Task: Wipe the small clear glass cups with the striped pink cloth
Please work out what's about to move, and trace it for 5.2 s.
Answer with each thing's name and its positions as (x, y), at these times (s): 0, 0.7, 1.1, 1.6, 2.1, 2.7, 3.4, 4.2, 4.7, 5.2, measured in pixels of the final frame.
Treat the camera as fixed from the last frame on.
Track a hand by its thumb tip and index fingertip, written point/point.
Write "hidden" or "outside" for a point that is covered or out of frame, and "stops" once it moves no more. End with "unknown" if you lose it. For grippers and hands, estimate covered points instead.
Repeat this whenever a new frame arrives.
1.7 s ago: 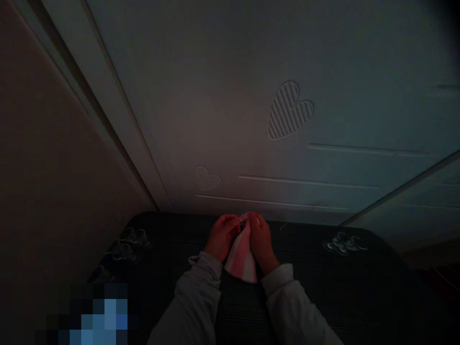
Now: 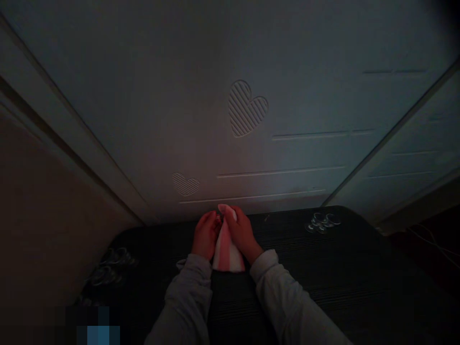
pink and white striped cloth: (227, 245) (230, 246) (231, 246) (233, 268) (237, 307) (239, 320) (238, 314) (236, 313) (236, 314) (236, 306)
small clear glass cup: (220, 218) (221, 218) (223, 222) (223, 236) (225, 265) (225, 273) (225, 271) (224, 270) (223, 271) (223, 267)
left hand: (215, 214)/(215, 213) (218, 214)/(220, 216) (219, 216)/(222, 221) (218, 232)/(221, 236) (220, 259)/(222, 258) (221, 270)/(224, 268) (221, 268)/(224, 264) (221, 269)/(224, 264) (219, 268)/(223, 264) (220, 264)/(223, 261)
right hand: (227, 210)/(224, 209) (231, 211)/(227, 210) (237, 213)/(230, 214) (237, 229)/(231, 228) (242, 255)/(233, 254) (241, 261)/(233, 261) (240, 257)/(233, 259) (241, 258)/(232, 261) (239, 258)/(232, 260) (240, 253)/(232, 256)

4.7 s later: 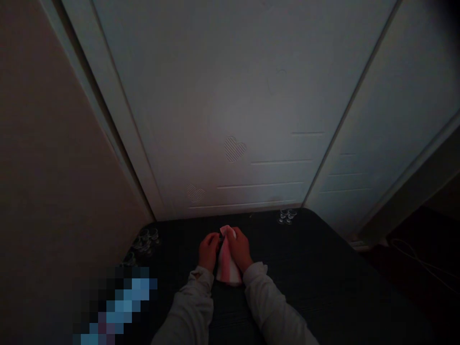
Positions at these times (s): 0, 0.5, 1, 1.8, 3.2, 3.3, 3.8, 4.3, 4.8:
pink and white striped cloth: (227, 261) (228, 257) (228, 255) (228, 254) (233, 253) (233, 254) (229, 259) (228, 253) (226, 253)
right hand: (230, 229)/(226, 233) (231, 227)/(227, 232) (230, 225)/(227, 229) (230, 225)/(227, 229) (223, 237)/(226, 233) (224, 238)/(227, 235) (218, 241)/(225, 242) (224, 234)/(226, 240) (226, 228)/(224, 236)

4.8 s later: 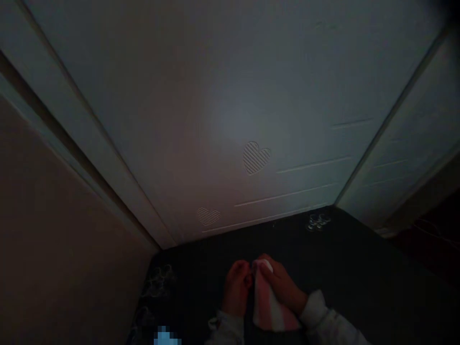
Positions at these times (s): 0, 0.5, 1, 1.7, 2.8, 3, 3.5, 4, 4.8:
pink and white striped cloth: (268, 302) (274, 297) (276, 299) (275, 299) (271, 294) (270, 294) (272, 290) (270, 290) (269, 285)
left hand: (247, 264)/(248, 266) (250, 264)/(251, 265) (255, 268)/(253, 267) (254, 264)/(253, 264) (255, 265)/(253, 263) (255, 264)/(254, 264) (258, 266)/(255, 263) (258, 266)/(255, 263) (248, 262)/(246, 258)
right hand: (261, 263)/(257, 271) (262, 261)/(261, 267) (267, 262)/(262, 265) (269, 262)/(262, 264) (262, 264)/(261, 258) (267, 258)/(261, 258) (266, 258)/(262, 249) (269, 254)/(262, 250) (272, 253)/(259, 247)

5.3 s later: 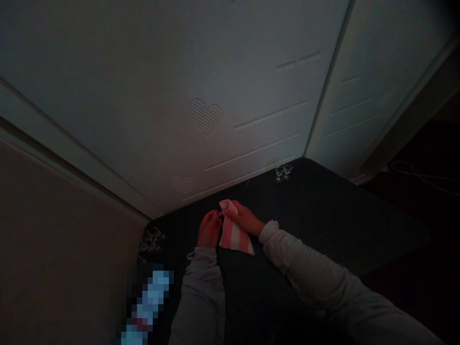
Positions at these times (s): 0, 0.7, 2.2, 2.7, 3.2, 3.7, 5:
pink and white striped cloth: (234, 231) (234, 228) (234, 236) (233, 235) (232, 233) (218, 221) (239, 233)
small clear glass cup: (221, 215) (223, 215) (221, 218) (218, 214) (217, 214) hidden (197, 211)
left hand: (216, 214)/(215, 212) (217, 215)/(217, 214) (216, 215)/(218, 215) (214, 216)/(213, 211) (214, 215)/(213, 211) (200, 214)/(202, 209) (186, 217)/(186, 215)
right hand: (227, 212)/(225, 204) (234, 203)/(225, 200) (228, 210)/(226, 212) (227, 209)/(225, 212) (231, 204)/(226, 207) (229, 206)/(226, 204) (235, 211)/(230, 211)

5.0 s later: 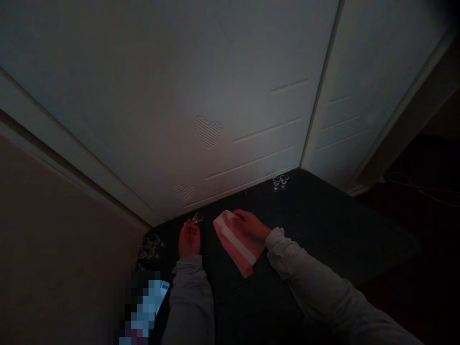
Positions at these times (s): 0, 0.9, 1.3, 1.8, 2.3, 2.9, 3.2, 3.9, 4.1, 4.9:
pink and white striped cloth: (237, 241) (232, 264) (236, 253) (238, 253) (242, 254) stops
small clear glass cup: (197, 218) (201, 221) (203, 222) (217, 229) (229, 227) (230, 232) (230, 234) (225, 230) stops
right hand: (234, 219)/(229, 219) (226, 228)/(223, 230) (238, 227)/(232, 220) (235, 238)/(231, 232) (238, 229)/(234, 227) (236, 243)/(235, 237) (235, 240)/(237, 237) (231, 236)/(228, 232) (231, 235)/(230, 230) (230, 238)/(226, 228)

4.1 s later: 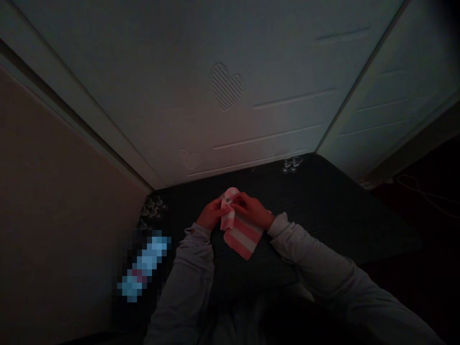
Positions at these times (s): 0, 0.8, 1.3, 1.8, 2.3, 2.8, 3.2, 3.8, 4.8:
pink and white striped cloth: (242, 226) (240, 226) (239, 228) (239, 229) (240, 227) (240, 226) (239, 224) (230, 215) (235, 225)
left hand: (230, 210)/(232, 201) (226, 204)/(225, 198) (226, 205)/(227, 200) (226, 204)/(228, 198) (227, 204)/(229, 197) (227, 206)/(230, 199) (228, 207)/(230, 200) (214, 200)/(219, 193) (223, 201)/(225, 200)

